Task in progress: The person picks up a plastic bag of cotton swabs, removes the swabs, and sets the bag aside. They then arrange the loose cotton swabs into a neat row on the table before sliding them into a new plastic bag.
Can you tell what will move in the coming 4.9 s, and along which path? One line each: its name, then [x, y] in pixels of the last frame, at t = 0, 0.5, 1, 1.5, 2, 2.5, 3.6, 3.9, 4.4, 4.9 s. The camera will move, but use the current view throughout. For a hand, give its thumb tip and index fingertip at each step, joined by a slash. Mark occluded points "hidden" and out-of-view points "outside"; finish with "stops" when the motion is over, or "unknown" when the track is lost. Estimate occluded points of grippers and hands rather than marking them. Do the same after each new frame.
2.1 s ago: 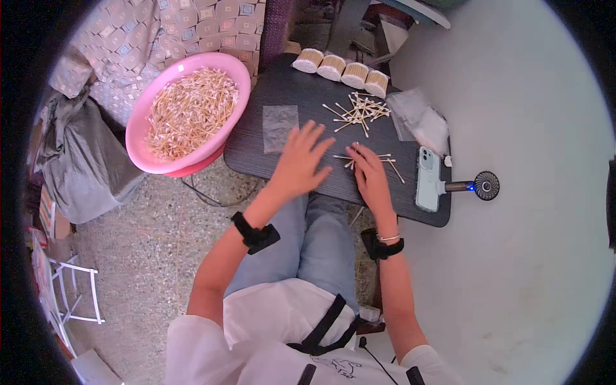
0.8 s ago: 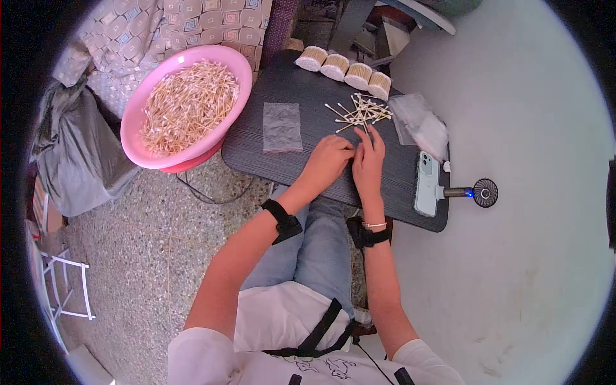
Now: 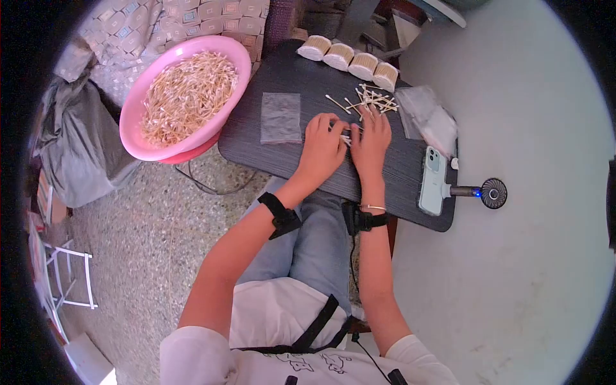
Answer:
loose cotton swabs: [346, 137] [350, 136] [351, 129] [350, 133] [351, 135] [359, 138] [360, 147] [359, 145] [365, 155] [359, 151]
left hand: [339, 139]/[344, 126] [339, 138]/[343, 120] [340, 140]/[345, 117] [346, 143]/[347, 118] [343, 141]/[347, 130] [353, 149]/[356, 129] [350, 146]/[352, 138] [349, 145]/[351, 138] [355, 157]/[358, 149] [360, 159]/[367, 134]
right hand: [352, 125]/[359, 111] [349, 128]/[355, 114] [358, 131]/[360, 122] [358, 132]/[357, 119] [358, 127]/[359, 124] [365, 142]/[373, 125] [379, 161]/[381, 153] [377, 157]/[379, 153] [388, 159]/[390, 156] [369, 144]/[368, 130]

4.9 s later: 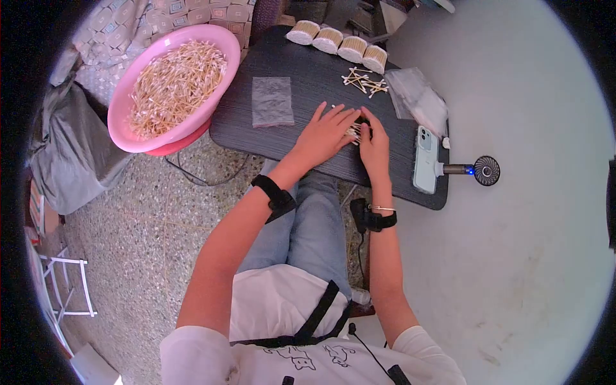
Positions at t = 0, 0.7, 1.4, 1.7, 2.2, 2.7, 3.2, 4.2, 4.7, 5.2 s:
left hand: [353, 138]/[359, 114] [352, 139]/[357, 125] [351, 134]/[356, 125] [350, 129]/[348, 104] stops
right hand: [362, 124]/[360, 110] [367, 128]/[377, 103] [359, 87]/[355, 69] [348, 95]/[346, 91] [379, 100]/[368, 85] [362, 104]/[362, 103] [365, 128]/[364, 106] [361, 116]/[362, 101] [353, 129]/[360, 113] [354, 125]/[360, 111]

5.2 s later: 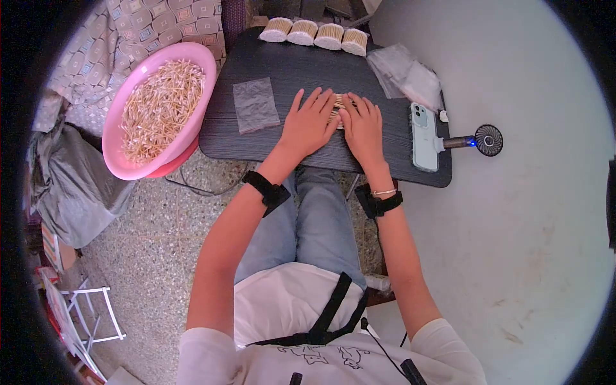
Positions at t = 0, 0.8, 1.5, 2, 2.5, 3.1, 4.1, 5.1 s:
loose cotton swabs: [338, 110] [337, 107] [335, 106] [337, 108] [333, 111] [332, 119] stops
left hand: [336, 118]/[332, 95] [339, 115]/[335, 99] [330, 129]/[334, 112] [326, 126]/[334, 109] [324, 150]/[328, 122] [318, 141]/[327, 131] [330, 151]/[329, 123] [323, 151]/[321, 125]
right hand: [341, 113]/[346, 98] [342, 112]/[346, 95] [340, 130]/[340, 112] [344, 127]/[343, 110] [336, 149]/[335, 124] [339, 142]/[336, 132] [338, 128]/[337, 119] [333, 146]/[335, 127]

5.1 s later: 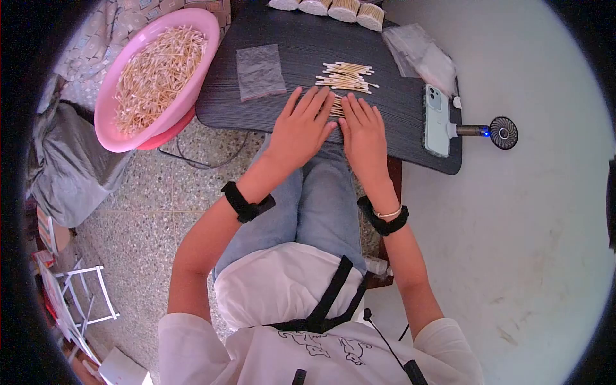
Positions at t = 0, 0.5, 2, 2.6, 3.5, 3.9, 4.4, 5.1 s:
left hand: [331, 124]/[331, 95] [332, 121]/[332, 96] [338, 132]/[339, 101] [339, 135]/[346, 101] [336, 128]/[338, 90] [331, 111]/[338, 78] [333, 103]/[337, 81] [343, 99]/[343, 75]
right hand: [343, 119]/[346, 99] [346, 118]/[347, 99] [358, 114]/[356, 99] [353, 119]/[352, 100] [355, 116]/[349, 97] [363, 107]/[356, 88] [358, 104]/[359, 86] [350, 103]/[358, 85]

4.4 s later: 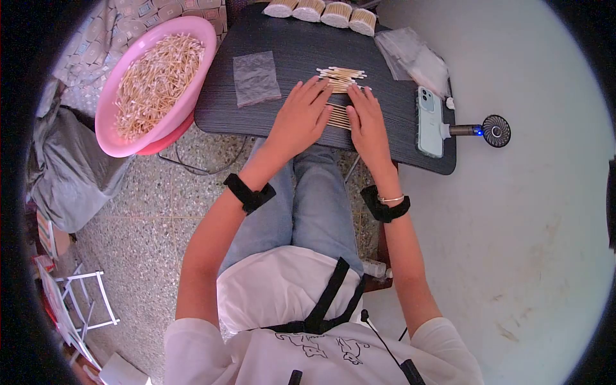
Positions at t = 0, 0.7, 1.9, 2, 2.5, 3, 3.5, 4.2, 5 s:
left hand: [326, 108]/[330, 86] [336, 103]/[336, 80] [338, 109]/[338, 91] [338, 110]/[338, 91] [336, 104]/[336, 86] [324, 83]/[332, 75] [329, 89]/[337, 79] [333, 79]/[331, 66] [343, 92]/[342, 81]
right hand: [351, 108]/[351, 90] [343, 107]/[351, 89] [348, 113]/[349, 96] [348, 113]/[350, 97] [347, 104]/[348, 88] [357, 98]/[355, 84] [356, 100]/[352, 85] [354, 86]/[354, 75] [364, 87]/[359, 82]

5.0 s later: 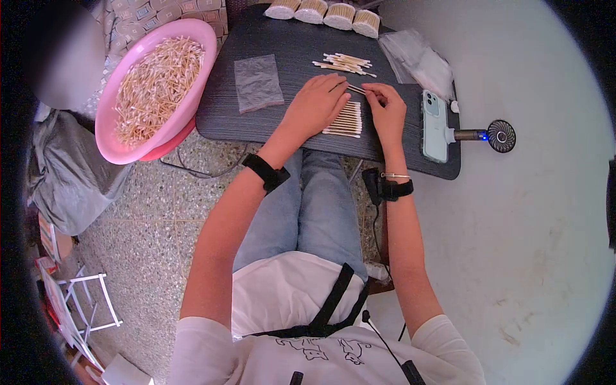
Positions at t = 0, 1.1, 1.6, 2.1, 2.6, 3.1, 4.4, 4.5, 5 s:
left hand: [347, 97]/[346, 85] [345, 92]/[344, 80] [347, 94]/[347, 82] [347, 98]/[344, 90] [343, 89]/[340, 69] [343, 85]/[341, 70] [334, 65]/[344, 56] [337, 69]/[343, 57] [346, 77]/[343, 61]
right hand: [368, 92]/[364, 86] [362, 92]/[357, 82] [365, 91]/[358, 84] [360, 84]/[361, 71] [357, 88]/[356, 81] [358, 88]/[356, 80] [369, 77]/[363, 67] [368, 77]/[365, 65] [353, 78]/[358, 62]

